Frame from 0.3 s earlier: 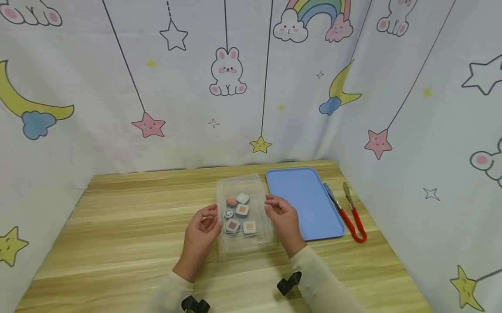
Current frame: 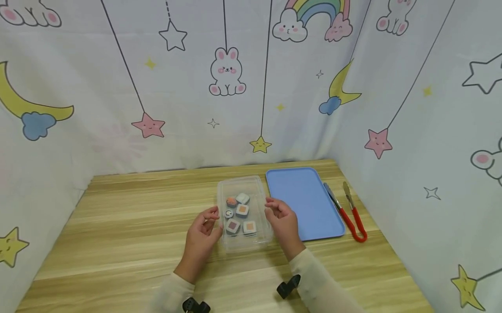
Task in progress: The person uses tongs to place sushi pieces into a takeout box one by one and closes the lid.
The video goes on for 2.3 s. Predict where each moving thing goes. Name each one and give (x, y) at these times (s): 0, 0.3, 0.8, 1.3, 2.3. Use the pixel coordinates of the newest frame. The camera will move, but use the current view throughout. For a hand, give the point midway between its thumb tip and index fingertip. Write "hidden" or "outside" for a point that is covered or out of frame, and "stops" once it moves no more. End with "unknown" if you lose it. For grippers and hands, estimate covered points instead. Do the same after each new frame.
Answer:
left hand: (217, 222) (219, 223) (221, 225) (225, 218) (241, 205)
right hand: (261, 206) (261, 209) (261, 211) (261, 203) (244, 200)

